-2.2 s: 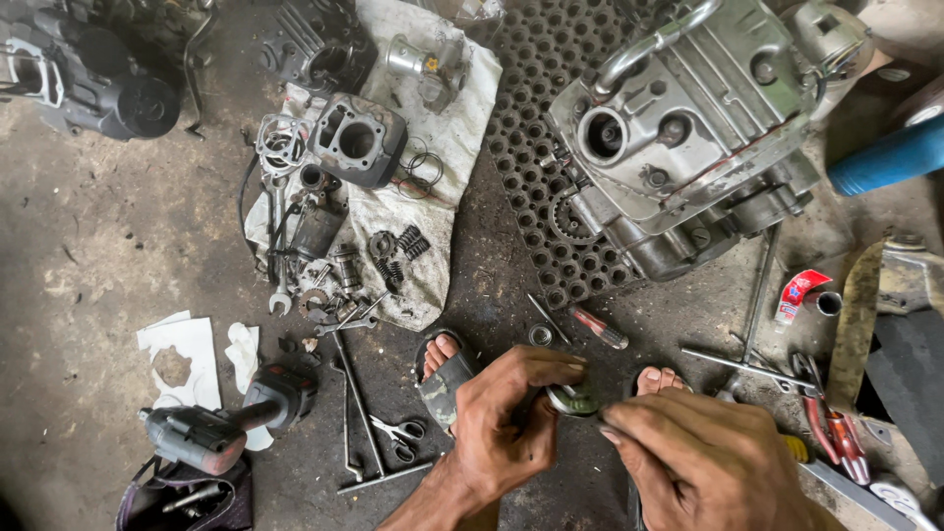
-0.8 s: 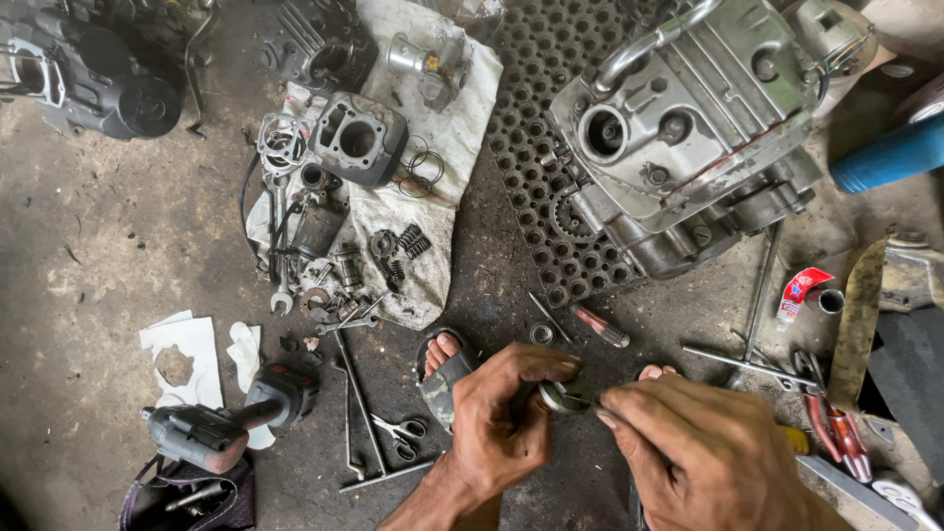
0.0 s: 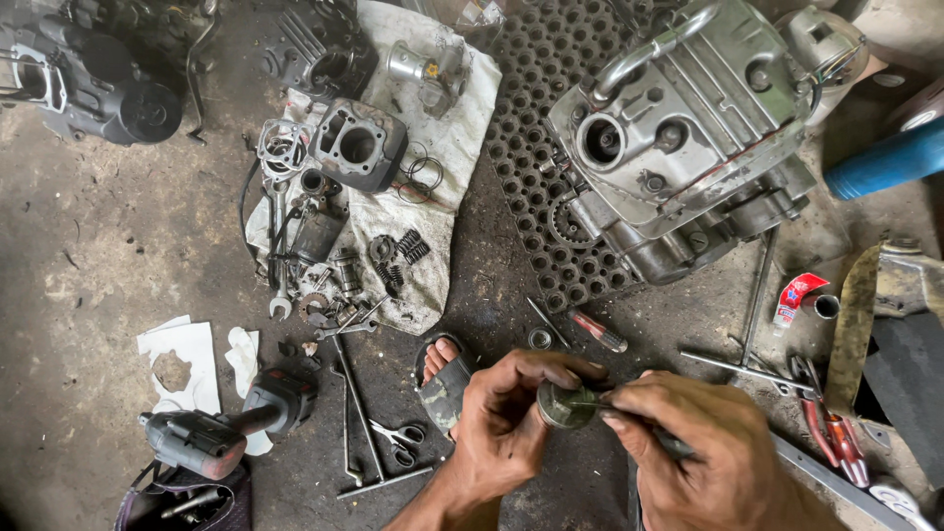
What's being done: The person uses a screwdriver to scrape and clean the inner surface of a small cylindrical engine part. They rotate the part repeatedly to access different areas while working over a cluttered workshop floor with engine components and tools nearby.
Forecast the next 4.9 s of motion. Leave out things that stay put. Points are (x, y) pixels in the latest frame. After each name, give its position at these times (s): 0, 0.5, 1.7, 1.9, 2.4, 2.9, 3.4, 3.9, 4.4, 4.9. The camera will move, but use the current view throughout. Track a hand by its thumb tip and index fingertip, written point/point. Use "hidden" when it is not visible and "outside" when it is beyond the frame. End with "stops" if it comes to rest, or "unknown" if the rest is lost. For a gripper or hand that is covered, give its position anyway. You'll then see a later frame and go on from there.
left hand: (560, 402)/(573, 386) (555, 390)/(583, 373) (537, 377)/(578, 369) (546, 377)/(580, 367) (547, 381)/(579, 370) (539, 381)/(575, 373) (551, 386)/(578, 372) (536, 387)/(583, 374) (548, 385)/(588, 373) (544, 389)/(585, 380)
right hand: (612, 414)/(610, 404) (615, 414)/(612, 393) (614, 419)/(614, 396) (614, 417)/(617, 395) (614, 418)/(615, 398) (617, 414)/(616, 397) (618, 417)/(616, 397) (618, 416)/(614, 397) (615, 424)/(613, 398) (618, 433)/(613, 414)

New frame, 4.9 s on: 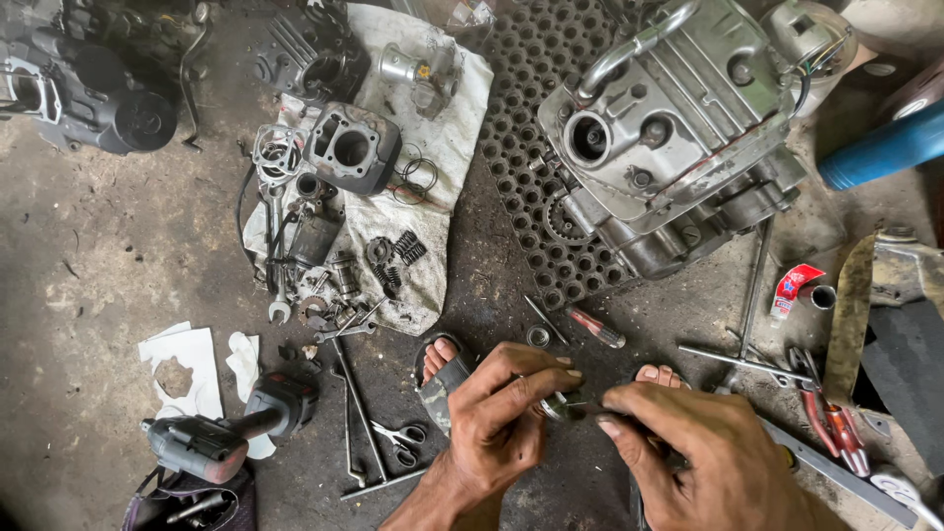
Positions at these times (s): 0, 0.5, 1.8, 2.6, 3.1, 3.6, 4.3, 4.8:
yellow-handled screwdriver: (602, 410) (604, 416) (610, 409) (606, 397) (591, 408) (596, 401) (607, 433) (598, 396)
left hand: (534, 386)/(574, 375) (533, 391)/(575, 377) (553, 389)/(576, 376) (546, 380)/(568, 378) (559, 386)/(576, 371) (535, 379)/(567, 369) (553, 388)/(573, 376) (553, 389)/(561, 375)
right hand: (609, 428)/(604, 409) (609, 432)/(607, 412) (633, 417)/(617, 399) (618, 410)/(612, 391) (593, 419)/(589, 403) (604, 412)/(602, 392) (599, 452)/(592, 447) (605, 401)/(598, 395)

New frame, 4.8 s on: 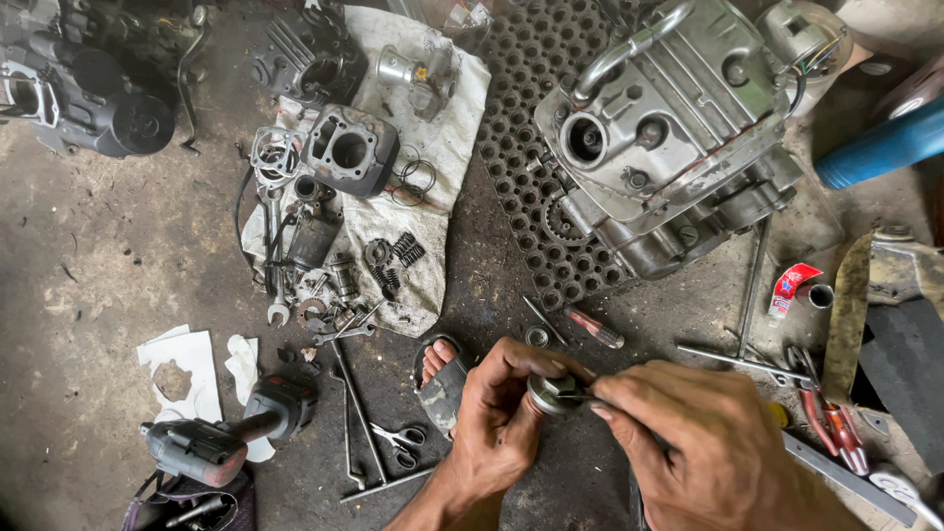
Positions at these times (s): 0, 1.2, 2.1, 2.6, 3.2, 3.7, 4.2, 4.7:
left hand: (547, 391)/(556, 377) (546, 395)/(577, 385) (553, 405)/(583, 388) (545, 398)/(570, 378) stops
right hand: (600, 403)/(593, 396) (603, 425)/(593, 409) (621, 406)/(599, 398) (606, 405)/(599, 394) (599, 409)/(597, 398) stops

